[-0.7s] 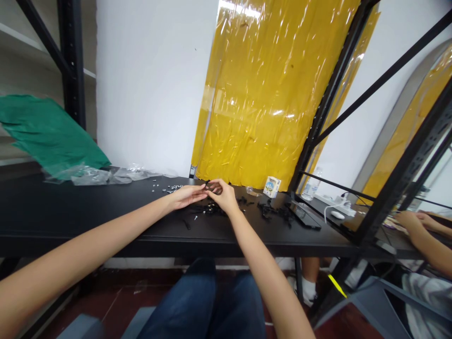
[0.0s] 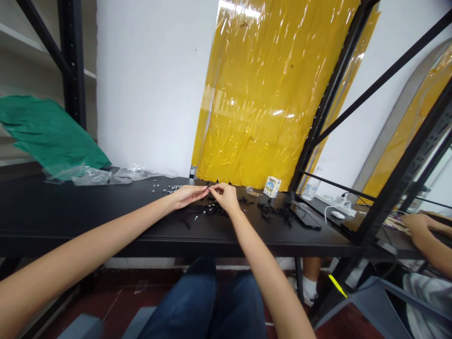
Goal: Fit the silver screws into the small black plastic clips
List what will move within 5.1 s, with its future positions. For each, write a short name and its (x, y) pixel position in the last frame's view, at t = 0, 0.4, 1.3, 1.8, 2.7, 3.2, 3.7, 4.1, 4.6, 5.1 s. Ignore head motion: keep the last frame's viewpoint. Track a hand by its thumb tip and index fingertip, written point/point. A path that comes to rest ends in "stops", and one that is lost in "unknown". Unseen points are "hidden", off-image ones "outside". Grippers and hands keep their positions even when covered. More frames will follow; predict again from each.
small black plastic clip: (209, 187) (209, 187) (209, 187) (208, 187) (208, 188) (198, 190) (199, 190) (226, 175) hidden hidden
left hand: (205, 189)/(208, 188) (204, 189)/(208, 188) (204, 187)/(206, 187) (203, 187)/(206, 188) (204, 186)/(207, 187) (197, 186)/(204, 186) (197, 186)/(207, 188) (185, 175)/(194, 175) (182, 165)/(191, 166) (221, 215)/(226, 212)
right hand: (210, 189)/(209, 189) (210, 189)/(209, 189) (209, 189)/(208, 190) (209, 189)/(208, 189) (209, 189)/(208, 190) (201, 194)/(200, 194) (203, 193)/(203, 195) (227, 179)/(227, 181) (259, 185)/(253, 187) (241, 176)/(238, 180)

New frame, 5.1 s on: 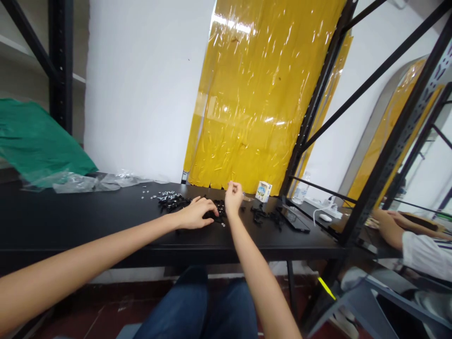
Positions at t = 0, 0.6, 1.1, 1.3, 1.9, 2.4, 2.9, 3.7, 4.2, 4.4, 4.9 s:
left hand: (213, 221)/(218, 218) (221, 215)/(224, 213) (219, 193)/(216, 195) (217, 191)/(215, 188) (215, 189)/(216, 184) (214, 186)/(212, 189) (211, 185)/(210, 190) (211, 184)/(211, 190) (210, 181)/(208, 196) (210, 182)/(209, 194) (209, 181)/(206, 197)
right hand: (233, 182)/(230, 186) (238, 184)/(234, 187) (225, 185)/(222, 190) (219, 187)/(215, 193) (216, 188)/(213, 189) stops

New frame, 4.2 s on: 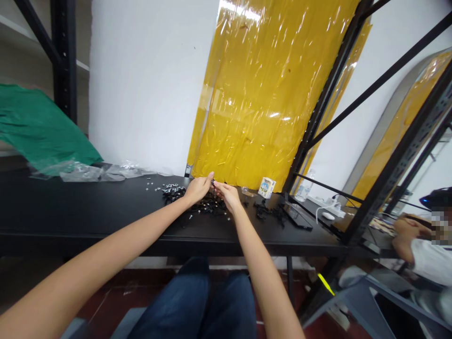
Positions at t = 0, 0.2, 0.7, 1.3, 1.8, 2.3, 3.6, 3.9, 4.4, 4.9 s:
small black plastic clip: (213, 183) (214, 183) (214, 182) (214, 182) (215, 182) (216, 183) (215, 183) (216, 183) (221, 183) (232, 182)
right hand: (215, 183)/(213, 184) (216, 182)/(214, 183) (216, 182)/(214, 184) (216, 182)/(215, 183) (216, 182)/(215, 184) (217, 182)/(215, 183) (217, 181)/(216, 184) (218, 180)/(216, 184) (221, 181)/(219, 186) (235, 183)/(233, 184)

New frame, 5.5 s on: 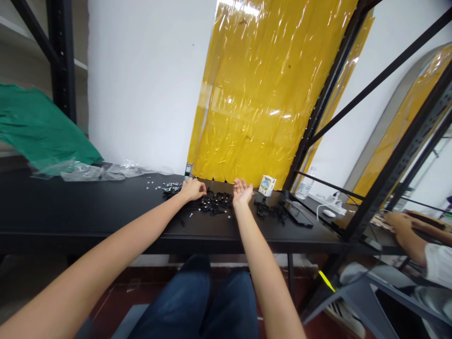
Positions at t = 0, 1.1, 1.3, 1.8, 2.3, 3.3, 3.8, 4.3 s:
small black plastic clip: hidden hidden hidden (214, 198) (213, 184) stops
left hand: (206, 193)/(205, 193) (209, 190)/(205, 191) (216, 204)/(210, 202) (216, 199)/(212, 199) (213, 189)/(211, 186) (215, 181)/(210, 189) (215, 182)/(213, 182) (215, 181)/(212, 183)
right hand: (251, 184)/(243, 180) (244, 180)/(236, 178) (244, 179)/(235, 178) (230, 177)/(223, 183) (220, 189)/(218, 186) (211, 189)/(211, 187) (214, 184)/(214, 185) (215, 183)/(214, 188)

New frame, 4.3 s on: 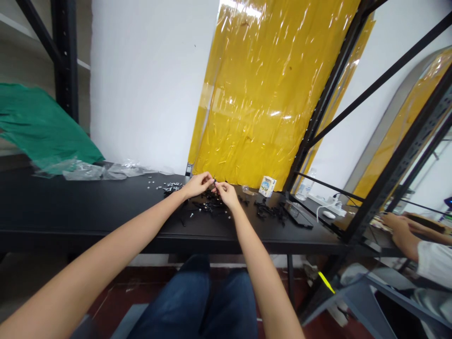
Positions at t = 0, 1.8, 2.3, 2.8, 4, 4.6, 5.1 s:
left hand: (215, 181)/(212, 183) (213, 175)/(205, 188) (214, 177)/(204, 189) (215, 177)/(204, 188) (216, 175)/(212, 186) (217, 179)/(213, 184) (215, 177)/(212, 189)
right hand: (215, 183)/(214, 188) (289, 213)/(304, 211) unknown

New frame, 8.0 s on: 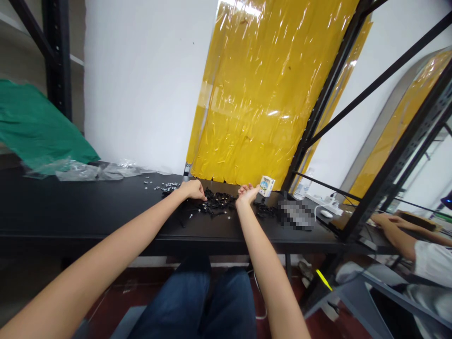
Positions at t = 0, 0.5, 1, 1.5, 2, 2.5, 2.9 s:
small black plastic clip: hidden hidden (208, 193) (213, 182) stops
left hand: (207, 200)/(203, 199) (190, 179)/(191, 174) (209, 196)/(206, 196) (215, 183)/(214, 184) stops
right hand: (259, 186)/(250, 185) (246, 175)/(241, 179) (224, 178)/(223, 184) (214, 187)/(214, 185) stops

